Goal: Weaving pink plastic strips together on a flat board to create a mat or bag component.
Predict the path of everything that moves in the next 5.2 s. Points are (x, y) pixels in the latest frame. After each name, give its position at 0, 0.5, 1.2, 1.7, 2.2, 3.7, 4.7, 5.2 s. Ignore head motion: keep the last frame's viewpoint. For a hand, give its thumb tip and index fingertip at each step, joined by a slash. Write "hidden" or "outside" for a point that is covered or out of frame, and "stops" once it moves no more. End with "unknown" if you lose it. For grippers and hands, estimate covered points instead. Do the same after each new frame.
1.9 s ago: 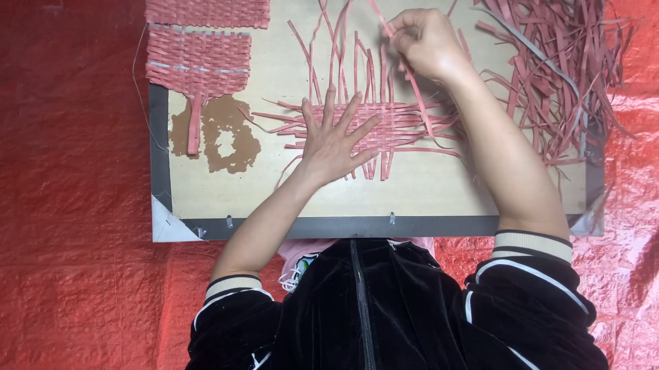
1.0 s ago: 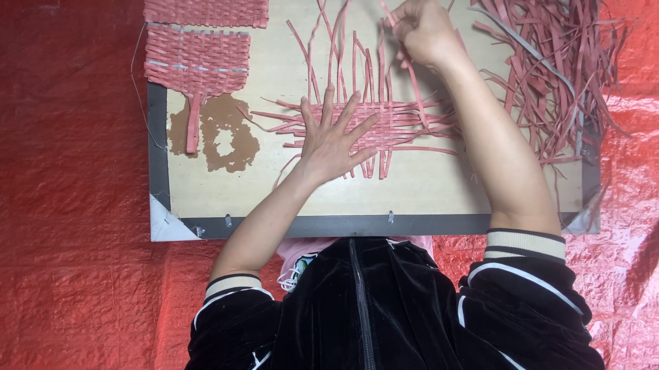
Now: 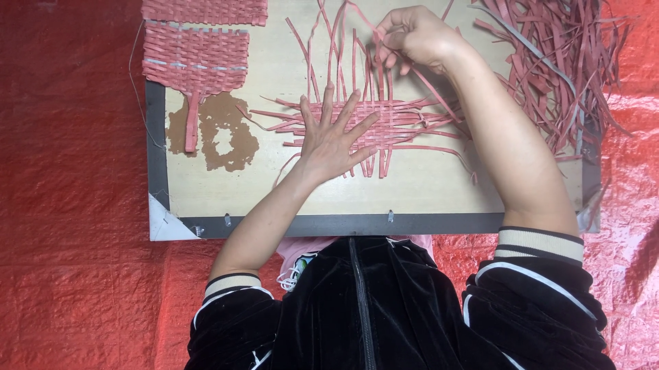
pink plastic strip: (405, 61) (378, 64) (376, 65) (372, 60) (369, 51) (377, 53) (354, 67) (346, 72)
right hand: (385, 41)/(377, 41) (382, 61)/(357, 62) (380, 42)/(360, 49) (358, 65)/(360, 60) (365, 52)/(364, 55) (368, 42)/(362, 43) (352, 64)/(344, 70) (346, 72)/(335, 66)

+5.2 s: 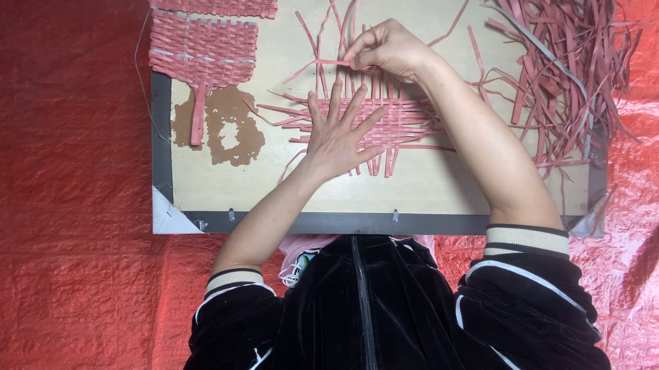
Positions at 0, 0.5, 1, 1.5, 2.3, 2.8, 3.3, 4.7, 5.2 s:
pink plastic strip: (358, 65) (361, 84) (364, 91) (365, 89) (368, 91) (371, 93) (364, 91) (359, 89) (358, 79)
right hand: (358, 65)/(347, 59) (361, 70)/(352, 64) (382, 31)/(384, 5) (378, 90)/(371, 84) (379, 92)/(368, 85) (408, 53)/(400, 48) (368, 91)/(357, 80) (360, 93)/(360, 87) (361, 85)/(360, 81)

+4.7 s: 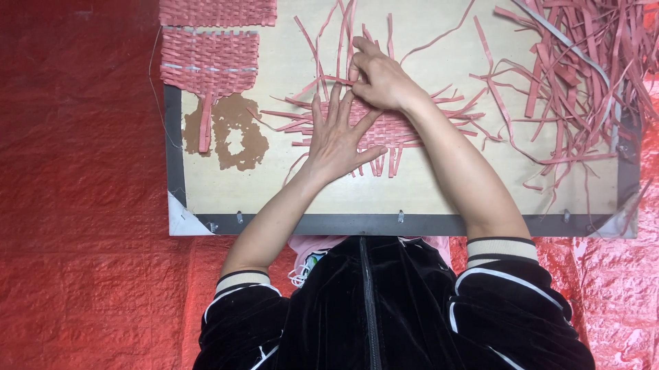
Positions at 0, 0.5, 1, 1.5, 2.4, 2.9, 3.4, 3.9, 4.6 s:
pink plastic strip: (358, 85) (356, 75) (353, 68) (354, 48) (351, 47) (344, 46) (369, 56) (370, 82) (362, 82)
right hand: (360, 89)/(359, 83) (360, 81)/(358, 77) (353, 73)/(359, 54) (358, 50)/(364, 45) (358, 39)/(361, 37) (345, 49)/(358, 39) (365, 64)/(367, 69) (372, 102)/(358, 79) (371, 86)/(382, 29)

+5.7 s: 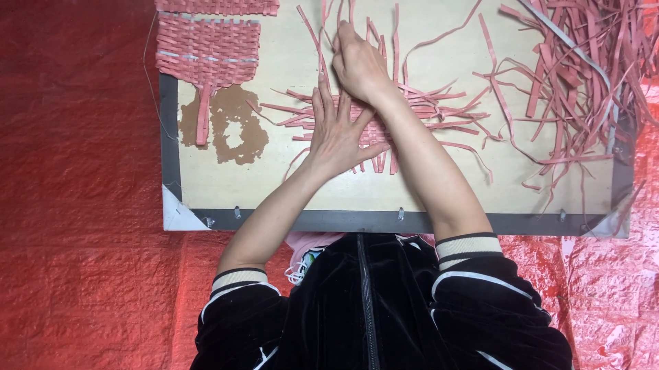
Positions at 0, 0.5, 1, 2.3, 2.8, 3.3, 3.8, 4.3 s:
right hand: (343, 52)/(341, 44) (345, 53)/(340, 49) (361, 65)/(342, 36) (316, 65)/(313, 63) (340, 81)/(317, 74) (350, 57)/(344, 29) (320, 54)/(324, 60) (331, 41)/(321, 47)

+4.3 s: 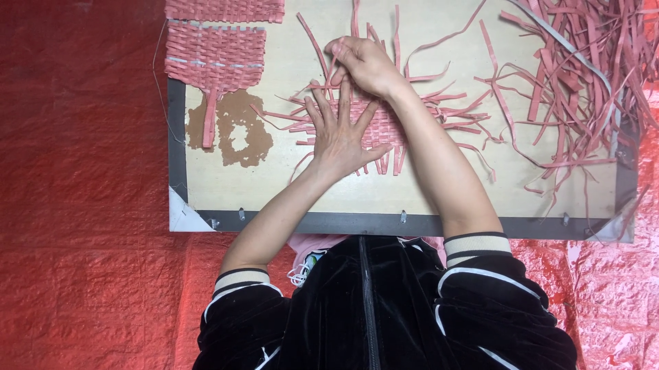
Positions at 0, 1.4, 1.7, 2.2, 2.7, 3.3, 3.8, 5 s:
pink plastic strip: (367, 83) (367, 87) (366, 91) (365, 98) (366, 99) (362, 99) (361, 100) hidden
left hand: (387, 142)/(378, 99) (379, 143)/(369, 106) (378, 143)/(367, 105) (380, 142)/(359, 97) (380, 146)/(359, 100) (329, 109)/(329, 83) (316, 107)/(332, 89) (349, 154)/(326, 140)
right hand: (334, 42)/(325, 48) (373, 98)/(363, 98) (372, 99)/(362, 99) (384, 97)/(365, 94) (386, 117)/(379, 103) (374, 121)/(372, 103) (370, 125)/(370, 105) (344, 135)/(338, 119)

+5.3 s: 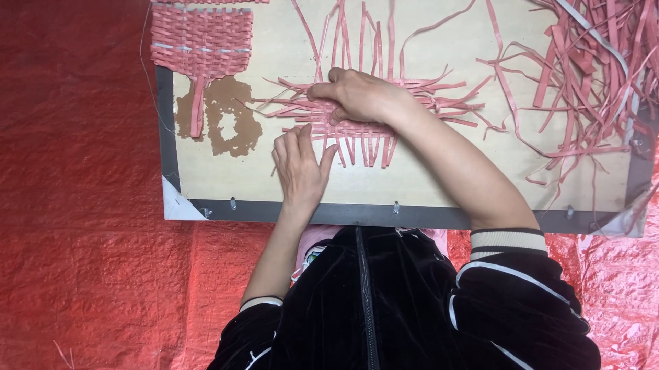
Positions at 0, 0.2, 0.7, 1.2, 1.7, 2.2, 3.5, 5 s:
left hand: (337, 143)/(312, 127) (336, 144)/(315, 126) (320, 146)/(319, 125) (333, 113)/(336, 85) (312, 106)/(308, 80) (311, 109)/(306, 82) (310, 111)/(308, 81) (304, 111)/(308, 85)
right hand: (334, 121)/(314, 97) (338, 120)/(311, 96) (335, 119)/(316, 98) (333, 115)/(334, 103) (335, 104)/(327, 91) (338, 105)/(318, 67) (328, 121)/(337, 128) (326, 99)/(324, 95)

